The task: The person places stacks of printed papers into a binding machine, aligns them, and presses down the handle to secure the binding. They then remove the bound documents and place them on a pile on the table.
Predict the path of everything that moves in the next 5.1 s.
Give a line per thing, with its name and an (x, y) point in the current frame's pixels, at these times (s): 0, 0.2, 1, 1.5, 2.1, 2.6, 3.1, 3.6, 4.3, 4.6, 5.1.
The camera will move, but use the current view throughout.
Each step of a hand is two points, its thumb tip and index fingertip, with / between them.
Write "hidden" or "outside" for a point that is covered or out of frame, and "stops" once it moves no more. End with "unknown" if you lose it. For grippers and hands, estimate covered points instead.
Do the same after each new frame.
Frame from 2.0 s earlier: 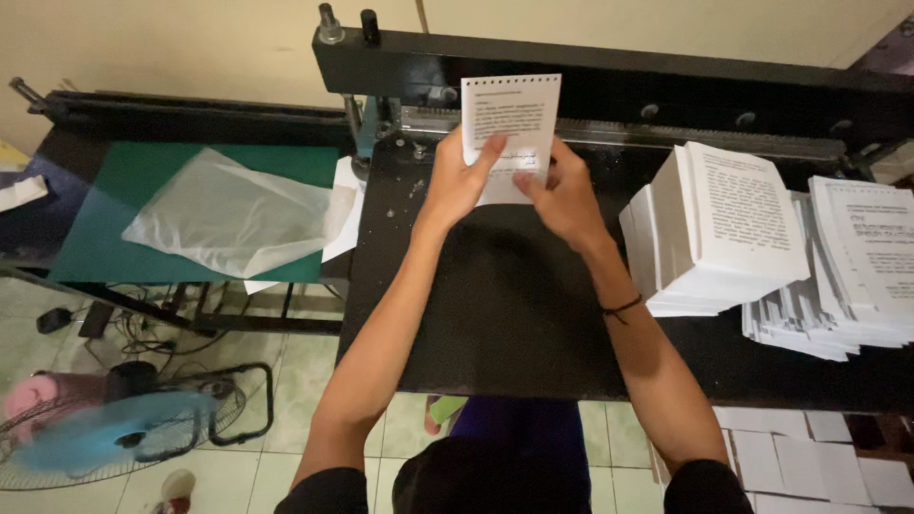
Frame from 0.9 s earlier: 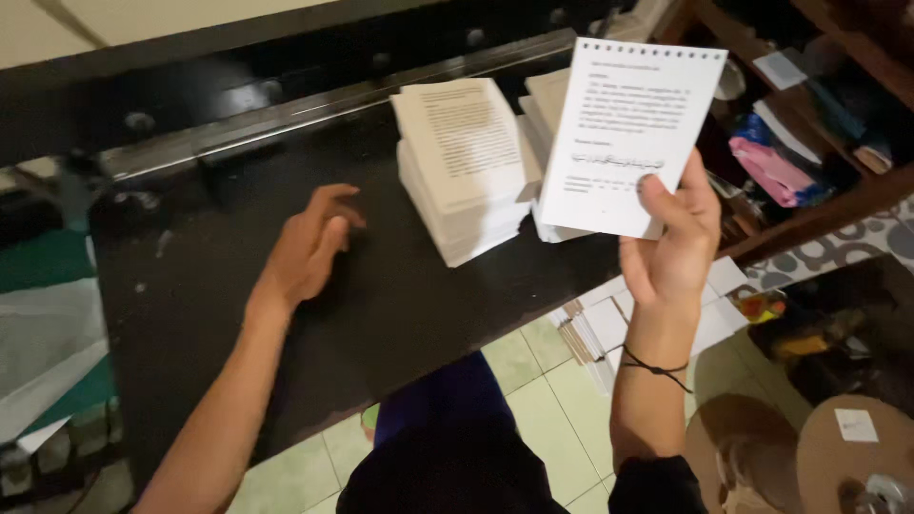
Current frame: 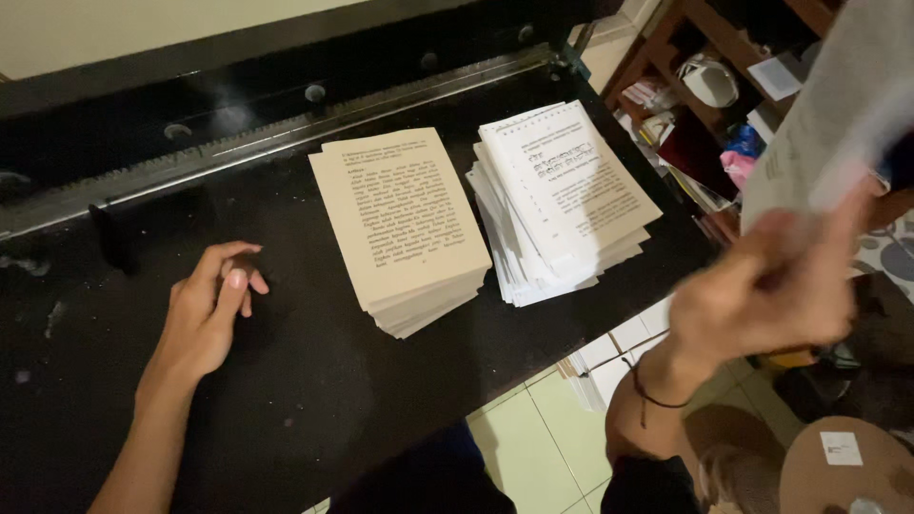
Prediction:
bundle of printed pages: (835, 128) (569, 176) (552, 177) stops
bundle of printed pages: (403, 211) (403, 211) (403, 211) (403, 211) (403, 211) (383, 187) (194, 265) (205, 216) (199, 241) (171, 210) (171, 208)
left hand: (241, 268)/(258, 250) (245, 268)/(262, 250) (249, 289)/(269, 264) (251, 288)/(270, 262) (253, 289)/(268, 263) (255, 287)/(268, 262) (137, 293)/(145, 230) (190, 250)/(117, 205) (156, 264)/(91, 249) (177, 288)/(153, 259) (172, 265)/(159, 256)
right hand: (784, 223)/(859, 195) (520, 251)/(547, 175) (382, 297)/(361, 264) (380, 294)/(357, 269) (376, 297)/(356, 261) (406, 270)/(362, 240) (221, 401)/(176, 361) (213, 257)/(207, 220) (216, 262)/(236, 214) (193, 227)/(224, 193) (197, 243)/(212, 189)

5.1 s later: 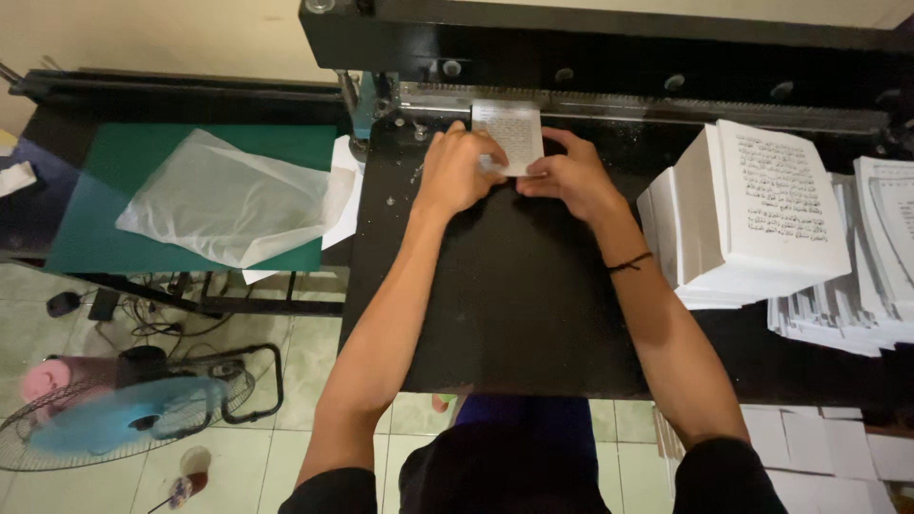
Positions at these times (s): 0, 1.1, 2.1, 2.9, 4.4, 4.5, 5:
bundle of printed pages: (508, 137) (509, 137) (590, 199) outside outside stops
bundle of printed pages: (780, 196) (780, 196) (780, 196) (780, 196) (774, 180) (807, 170) (568, 164)
left hand: (503, 178)/(502, 167) (491, 179)/(493, 163) (596, 193)/(638, 177) (610, 228)/(618, 202) (621, 241)/(627, 220) (623, 233)/(628, 218) (557, 158)/(545, 144)
right hand: (525, 169)/(542, 135) (527, 168)/(544, 128) (611, 274)/(627, 220) (913, 293)/outside (774, 224)/(761, 195) (842, 182)/(821, 189) (569, 218)/(592, 195)

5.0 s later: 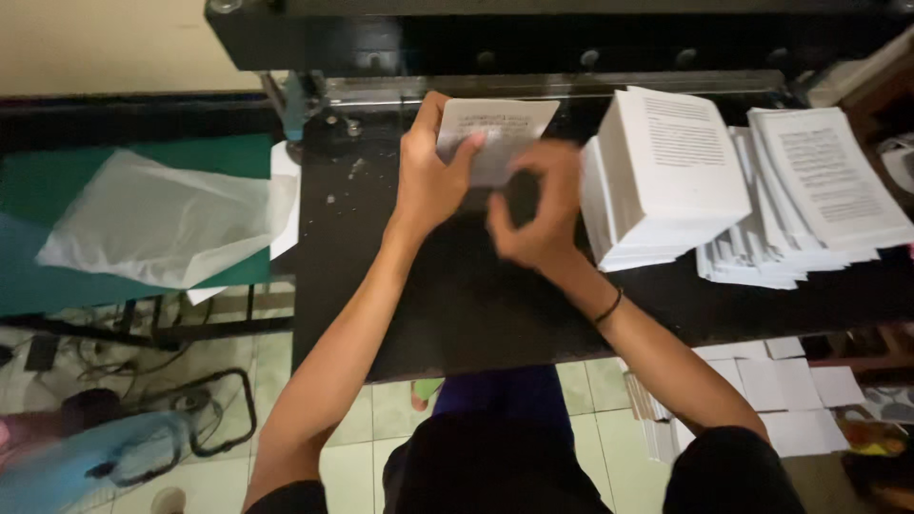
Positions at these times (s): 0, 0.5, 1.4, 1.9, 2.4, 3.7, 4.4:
bundle of printed pages: (494, 140) (472, 130) (467, 132) (450, 152) (440, 122) (441, 123) (521, 143)
left hand: (480, 134)/(466, 121) (474, 154)/(445, 95) (453, 151)/(445, 110) (440, 169)/(400, 134) (432, 160)/(432, 154) (433, 165)/(433, 154) (508, 148)/(496, 105)
right hand: (498, 190)/(514, 164) (471, 159)/(478, 127) (472, 166)/(472, 130) (475, 170)/(491, 143) (459, 137)/(476, 119) (467, 151)/(476, 115) (515, 176)/(528, 149)

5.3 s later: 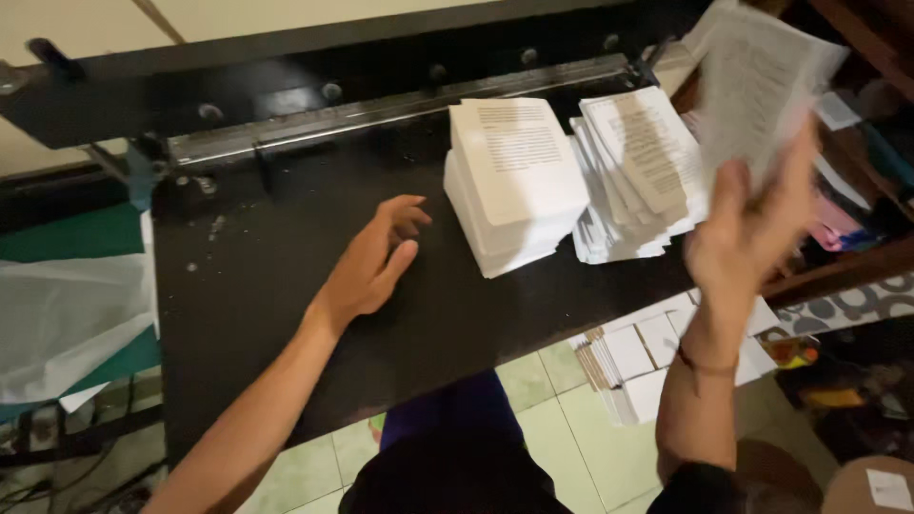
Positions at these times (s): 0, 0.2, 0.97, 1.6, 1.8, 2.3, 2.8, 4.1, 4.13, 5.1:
bundle of printed pages: (757, 100) (658, 142) (605, 157) stops
bundle of printed pages: (520, 157) (520, 157) (520, 157) (520, 157) (517, 143) (474, 132) (333, 162) (333, 170) (333, 170) (319, 168)
left hand: (413, 241)/(421, 200) (405, 236)/(411, 196) (409, 238)/(415, 207) (410, 239)/(415, 208) (411, 239)/(417, 209) (366, 219)/(396, 183) (293, 167)/(283, 155) (290, 169)/(282, 149) (289, 169)/(282, 149) (283, 180)/(252, 157)
right hand: (729, 155)/(786, 86) (614, 177)/(625, 133) (502, 224)/(476, 216) (493, 221)/(480, 211) (505, 204)/(478, 192) (486, 218)/(485, 147) (348, 155)/(359, 126) (335, 191)/(336, 157) (336, 192)/(336, 158) (337, 173)/(325, 151)

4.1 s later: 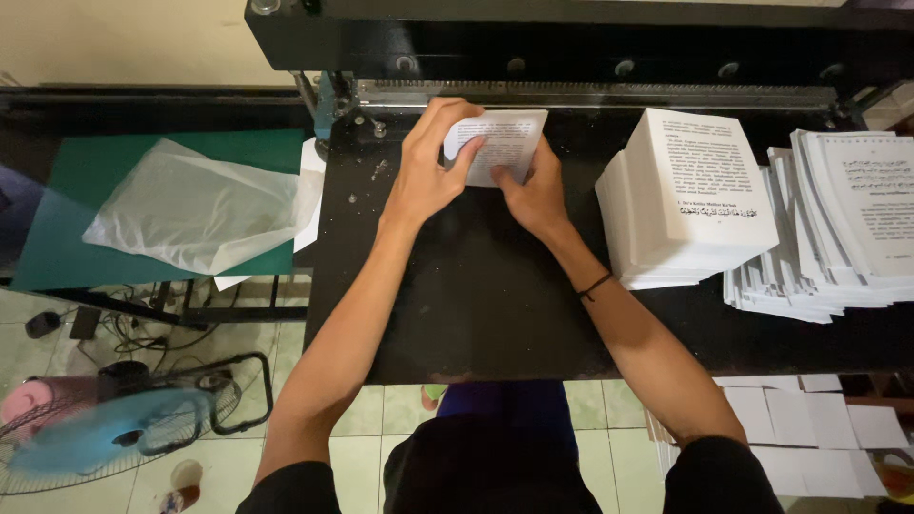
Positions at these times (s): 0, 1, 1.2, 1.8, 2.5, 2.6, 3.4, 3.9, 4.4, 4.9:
bundle of printed pages: (497, 144) (487, 139) (491, 149) (495, 150) (471, 150) (466, 130) (458, 135) (469, 150) (465, 129) (464, 129)
left hand: (480, 133)/(481, 113) (461, 142)/(446, 115) (466, 148)/(455, 124) (472, 148)/(459, 135) (463, 147)/(450, 144) (457, 124)/(442, 121) (450, 124)/(444, 118) (476, 199)/(470, 167) (456, 168)/(456, 164) (458, 171)/(458, 166)
right hand: (495, 166)/(506, 133) (510, 148)/(512, 124) (504, 151)/(542, 96) (505, 158)/(517, 146) (490, 147)/(491, 143) (490, 130)/(499, 121) (473, 164)/(475, 152) (482, 163)/(507, 137) (484, 142)/(503, 122) (483, 146)/(501, 122)

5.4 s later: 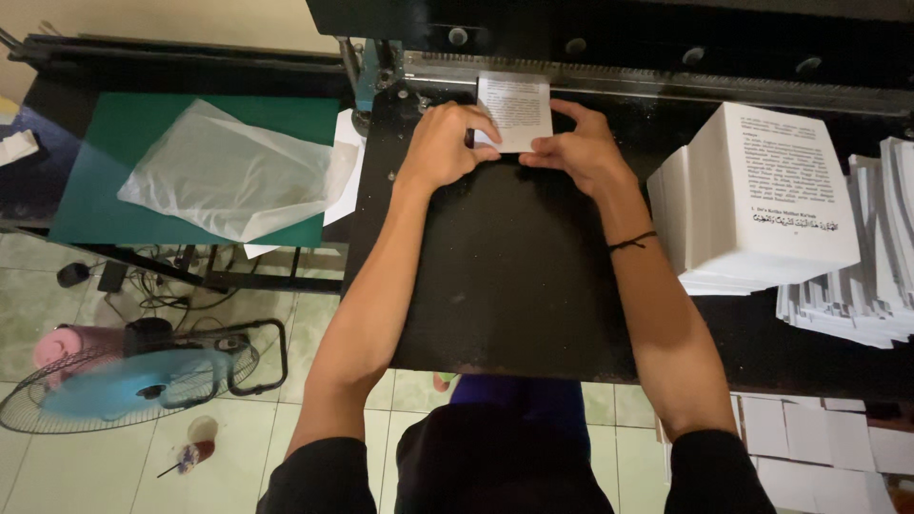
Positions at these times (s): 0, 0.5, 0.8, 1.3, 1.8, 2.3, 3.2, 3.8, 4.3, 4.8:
bundle of printed pages: (514, 113) (515, 114) (514, 115) (565, 124) (590, 145) outside outside stops
left hand: (498, 158)/(499, 149) (499, 156)/(499, 149) (499, 158)/(502, 145) (560, 121)/(553, 73) (566, 155)/(566, 132) (628, 217)/(633, 179) (619, 218)/(626, 184) stops
right hand: (533, 142)/(552, 100) (530, 143)/(549, 100) (533, 141)/(556, 111) (571, 175)/(589, 161) (610, 211)/(627, 145) outside (767, 255)/(767, 228) (759, 250)/(744, 236) (769, 254)/(755, 236) (805, 196)/(871, 160)

